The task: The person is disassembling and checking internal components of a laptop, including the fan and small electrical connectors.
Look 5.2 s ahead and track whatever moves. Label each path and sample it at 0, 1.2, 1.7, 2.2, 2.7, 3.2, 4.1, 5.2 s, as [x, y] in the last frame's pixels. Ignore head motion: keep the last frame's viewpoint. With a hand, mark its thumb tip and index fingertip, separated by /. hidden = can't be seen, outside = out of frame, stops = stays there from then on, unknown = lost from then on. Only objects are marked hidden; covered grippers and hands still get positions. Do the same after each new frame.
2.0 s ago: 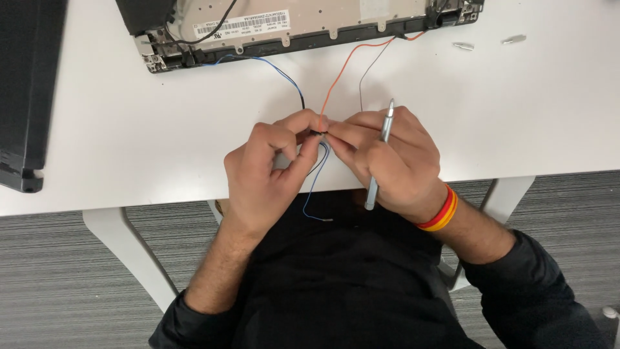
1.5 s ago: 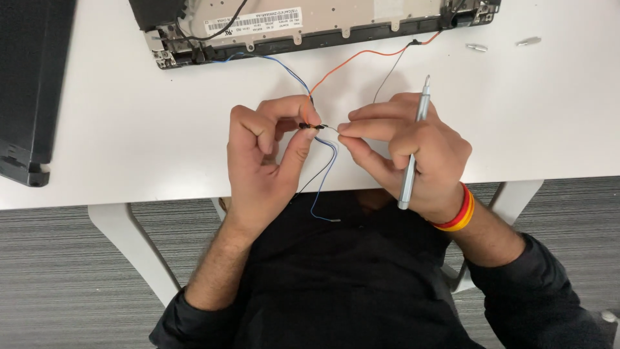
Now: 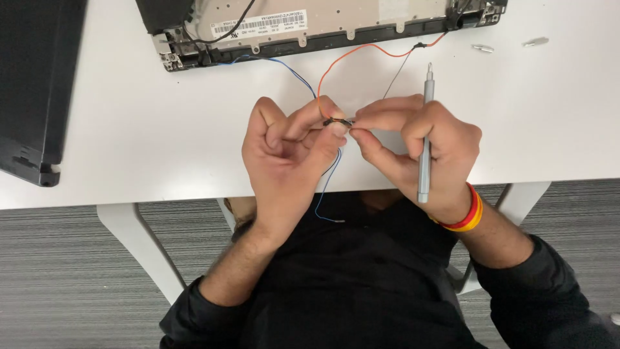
silver precision screwdriver: [426, 136] [448, 138] [452, 118] [447, 110] [440, 104] [446, 107] [403, 88] [382, 67]
orange antenna wire with black tape: [341, 58] [332, 41] outside outside [352, 4] [345, 19] [312, 76] [308, 54]
thin gray antenna wire: [389, 87] [345, 57] stops
left hand: [332, 131]/[286, 139] [326, 125]/[284, 123] [306, 88]/[301, 66] [282, 50]/[286, 23] [299, 59]/[291, 10] [314, 95]/[315, 59] [256, 102]/[244, 87] [263, 75]/[254, 50]
right hand: [354, 133]/[407, 147] [389, 123]/[426, 138] [384, 108]/[429, 125] [391, 98]/[435, 112] [386, 99]/[431, 110] [395, 95]/[435, 109] [361, 84]/[380, 87] [338, 69]/[363, 72]

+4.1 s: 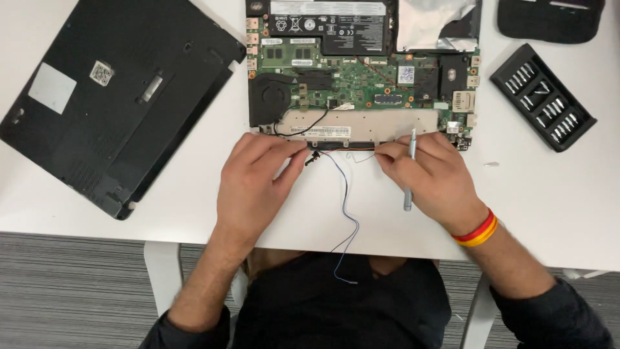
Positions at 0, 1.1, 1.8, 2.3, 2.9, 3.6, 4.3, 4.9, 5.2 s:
silver precision screwdriver: [411, 171] [398, 154] [405, 133] [383, 139] [412, 162] [402, 230] [415, 236] [516, 171] [496, 152]
orange antenna wire with black tape: [351, 149] [350, 134] [353, 125] [346, 126] [390, 161] stops
blue and black antenna wire pair: [345, 202] [345, 202] [345, 202] [345, 202] [345, 202] [378, 211] [380, 206] [406, 155] [404, 144]
left hand: [305, 157]/[301, 146] [311, 140]/[312, 123] [313, 143]/[312, 128] [313, 136]/[311, 123] [306, 146]/[304, 124] [338, 198]/[354, 172] [350, 185]/[359, 166] [350, 163]/[363, 146] [355, 171]/[373, 148]
right hand: [381, 161]/[395, 166] [366, 148]/[384, 154] [361, 129]/[395, 141] [343, 136]/[375, 144] [367, 156]/[408, 168] [378, 219]/[392, 225] [380, 222]/[401, 228] [456, 156]/[498, 173] [448, 136]/[491, 153]

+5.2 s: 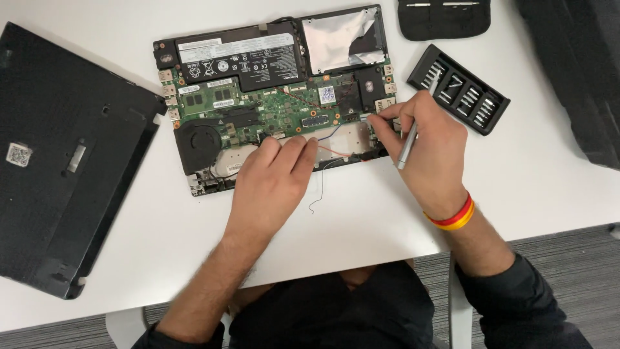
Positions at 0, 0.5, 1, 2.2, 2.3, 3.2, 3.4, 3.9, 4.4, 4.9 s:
silver precision screwdriver: [415, 124] [391, 108] [372, 144] [456, 116] [473, 115] [354, 172] [349, 168] [371, 138] [396, 140] [355, 192]
orange antenna wire with black tape: [327, 149] [327, 149] [327, 149] [327, 149] [327, 149] [322, 147] [312, 148] [315, 146] [325, 143] [324, 142]
blue and black antenna wire pair: [334, 131] [330, 129] [327, 130] [342, 127] [344, 126] [333, 131] [334, 129] [322, 136] [341, 135] [341, 126]
left hand: [299, 167]/[309, 141] [304, 162]/[312, 138] [301, 167]/[311, 138] [304, 161]/[314, 133] [304, 161]/[314, 133] [303, 166]/[311, 131] [294, 169]/[305, 128] [306, 166]/[300, 141] [316, 159]/[310, 138] [315, 147]/[312, 136]
right hand: [373, 117]/[411, 125] [360, 113]/[379, 114] [369, 146]/[363, 138] [406, 113]/[443, 123] [414, 111]/[454, 122] [316, 166]/[343, 174] [312, 158]/[342, 166] [333, 139]/[363, 144] [374, 149]/[395, 150] [351, 187]/[337, 177]

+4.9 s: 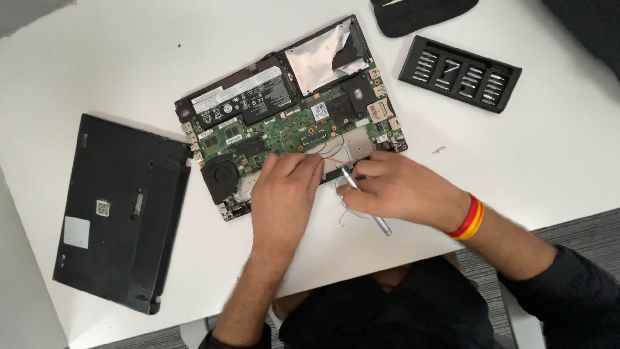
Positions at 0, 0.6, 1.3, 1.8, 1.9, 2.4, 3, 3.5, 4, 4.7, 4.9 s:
silver precision screwdriver: [365, 201] [352, 195] [360, 190] [365, 175] [367, 175] [372, 169] [373, 174] [375, 170] [373, 168] [375, 171] [374, 174]
orange antenna wire with black tape: [330, 160] [308, 167] [308, 167] [313, 169] [314, 169] [319, 171] [327, 171] [325, 171] [325, 169] stops
blue and black antenna wire pair: [339, 143] [326, 139] [321, 147] [319, 161] [320, 160] [322, 162] [327, 162] [327, 162] [327, 160] [322, 159] [320, 160]
thin gray antenna wire: [345, 208] [345, 208] [345, 208] [345, 208] [345, 208] [345, 208] [345, 208] [345, 208] [345, 208] [361, 192] [348, 194]
left hand: [320, 167]/[316, 158] [338, 206]/[319, 177] [327, 201]/[325, 189] [319, 193]/[314, 177] [323, 192]/[317, 173] [319, 195]/[320, 177] [304, 201]/[311, 176] [300, 198]/[312, 174] [301, 182]/[308, 164] [295, 173]/[298, 156] [298, 173]/[297, 155]
right hand: [362, 197]/[344, 190] [351, 195]/[343, 189] [349, 195]/[349, 189] [352, 180]/[349, 171] [352, 180]/[348, 170] [355, 172]/[345, 160] [358, 179]/[350, 167] [362, 173]/[350, 164] [358, 170]/[352, 160] [363, 180]/[370, 175] [363, 181]/[368, 177]

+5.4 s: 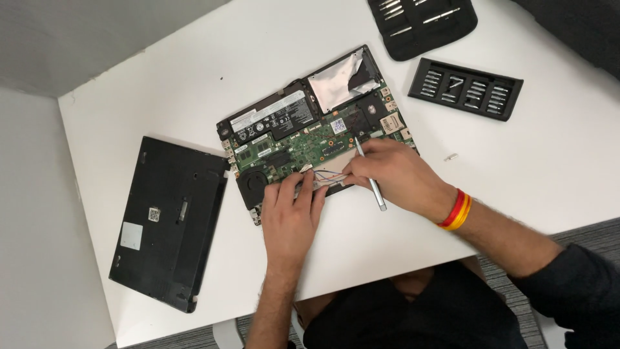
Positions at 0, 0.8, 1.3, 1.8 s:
silver precision screwdriver: [369, 174] [351, 177] [348, 171] [359, 197]
right hand: [348, 184]/[352, 175] [348, 177]/[341, 170] [336, 178]/[344, 170] [337, 201]/[347, 187]

